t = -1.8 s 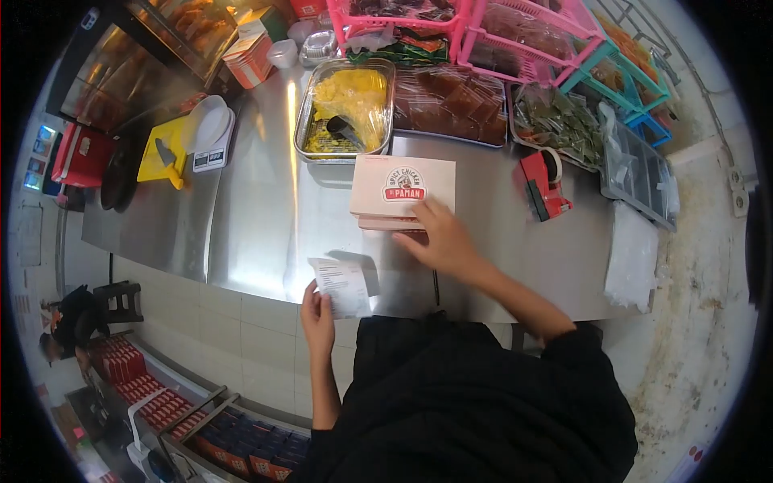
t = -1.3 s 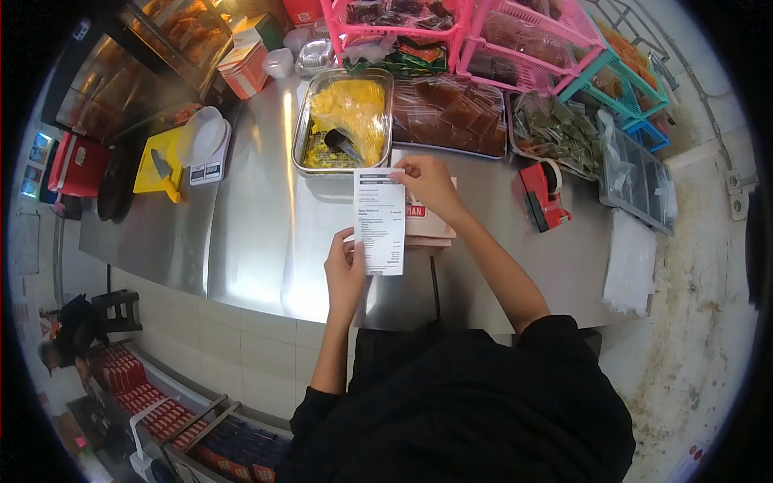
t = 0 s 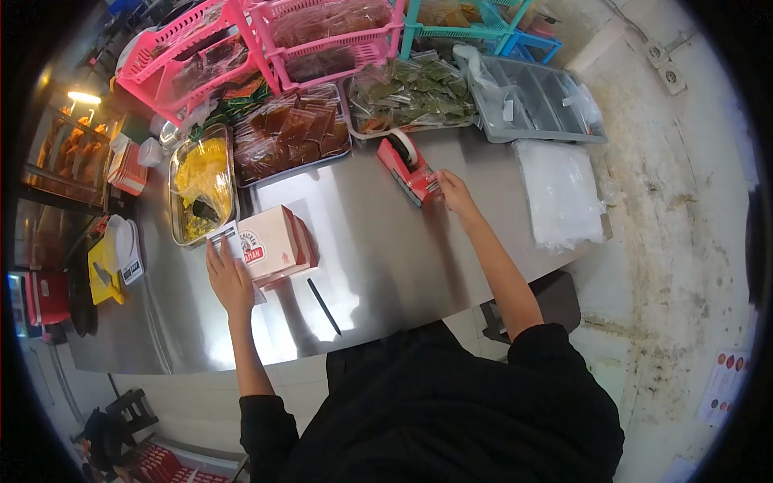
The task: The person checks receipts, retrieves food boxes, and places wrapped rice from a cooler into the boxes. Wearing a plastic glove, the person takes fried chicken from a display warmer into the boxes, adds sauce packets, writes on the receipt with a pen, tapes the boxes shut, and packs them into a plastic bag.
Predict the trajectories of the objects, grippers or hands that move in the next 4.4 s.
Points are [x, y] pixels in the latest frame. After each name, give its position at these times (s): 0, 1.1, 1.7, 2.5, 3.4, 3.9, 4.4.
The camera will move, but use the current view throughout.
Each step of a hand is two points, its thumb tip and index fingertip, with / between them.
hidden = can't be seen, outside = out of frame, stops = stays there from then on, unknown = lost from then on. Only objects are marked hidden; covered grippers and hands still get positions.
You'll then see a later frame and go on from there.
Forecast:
white printed receipt: [234, 258] [227, 262] [228, 262] [223, 261] [277, 263] [454, 264] [455, 261]
stack of cream and red food boxes: [273, 245] [273, 245] [273, 245] [273, 245] [314, 238] [469, 241] [472, 242]
left hand: [236, 261]/[222, 237] [236, 262]/[217, 243] [238, 264]/[219, 242] [236, 264]/[217, 242] [267, 264]/[274, 250] [434, 269]/[421, 262] [562, 222]/[570, 201]
right hand: [432, 178]/[428, 181] [239, 227]/[259, 217] [432, 180]/[431, 178] [267, 255]/[277, 252] [323, 232]/[332, 228] [502, 241]/[493, 229] [576, 203]/[575, 197]

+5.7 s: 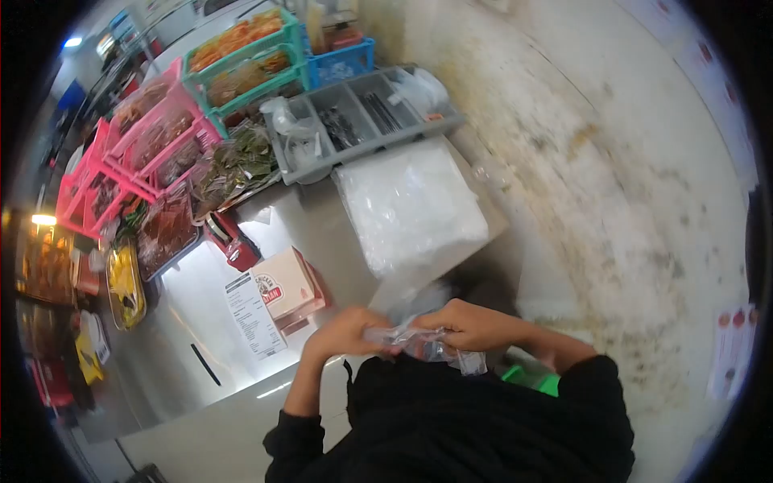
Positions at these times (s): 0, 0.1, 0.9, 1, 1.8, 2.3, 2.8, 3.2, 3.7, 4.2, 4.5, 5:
clear plastic carrier bag: [417, 334] [386, 366] [334, 355] [325, 369] [364, 398] [358, 412] [315, 407] [343, 383] [362, 374] [313, 325] [320, 317] [321, 323]
left hand: [383, 357]/[394, 323] [360, 403]/[373, 383] [321, 420]/[326, 421] [362, 426]/[363, 423] [370, 424]/[372, 419] outside outside [317, 441]/[303, 435] [280, 451]/[285, 433] [300, 339]/[289, 324] [325, 352]/[297, 331] [322, 331]/[297, 316]
right hand: [432, 341]/[406, 335] [413, 380]/[379, 361] [425, 351]/[436, 334] [384, 409]/[385, 393] [375, 425]/[382, 421] [339, 421]/[354, 438] [325, 373]/[313, 358] [331, 423]/[317, 416] [356, 382]/[361, 355] [304, 327]/[307, 308] [336, 310]/[330, 295] [345, 300]/[339, 295]

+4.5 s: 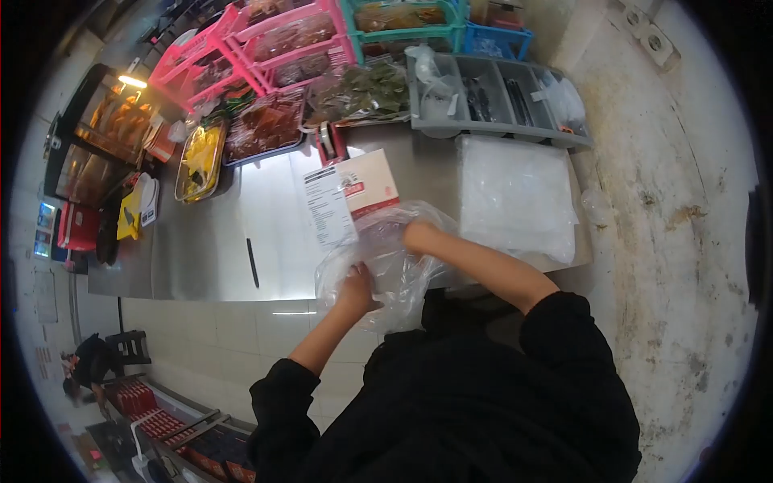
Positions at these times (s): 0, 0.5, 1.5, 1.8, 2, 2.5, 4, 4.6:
white printed receipt: [329, 208] [329, 208] [329, 208] [329, 208] [329, 208] [329, 208] [329, 208] [336, 224]
stack of cream and red food boxes: [359, 190] [359, 190] [359, 190] [359, 190] [359, 190] [359, 190] [359, 190] [375, 191]
clear plastic carrier bag: [384, 266] [383, 271] [403, 274] [398, 272] stops
clear disposable plastic glove: hidden hidden [454, 56] [476, 75] [480, 69] [482, 66] hidden hidden
left hand: [380, 300]/[362, 269] [387, 279]/[369, 254] [399, 253]/[390, 240] [380, 260]/[379, 246] [373, 262]/[373, 249] [351, 286]/[352, 270] [294, 222]/[285, 218] [320, 215]/[325, 214]
right hand: [410, 265]/[410, 248] [424, 259]/[421, 252] [453, 27]/[456, 23] [428, 69]/[438, 62] [425, 70]/[430, 69] [441, 50]/[445, 52] [381, 183]/[381, 179] [397, 160]/[391, 165]

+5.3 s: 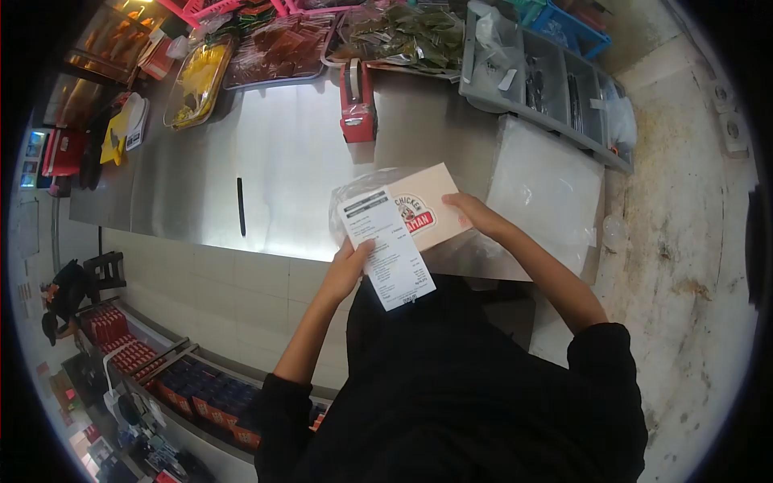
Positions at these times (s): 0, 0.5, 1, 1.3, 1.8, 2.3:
white printed receipt: [385, 248] [374, 241] [372, 246] [366, 230] [384, 253] [375, 250]
stack of cream and red food boxes: [413, 214] [407, 223] [404, 228] [399, 220] [413, 235] [406, 230]
clear plastic carrier bag: [393, 217] [375, 214] [374, 252] [393, 246] [380, 261] [393, 257]
left hand: [367, 241]/[366, 236] [353, 235]/[349, 218] [353, 298]/[345, 264] [365, 303]/[343, 286] [352, 295]/[345, 285] [369, 306]/[357, 285]
right hand: [442, 199]/[437, 200] [388, 269]/[356, 232] [391, 272]/[354, 240] [378, 258]/[347, 221] [398, 263]/[368, 246] [391, 257]/[360, 243]

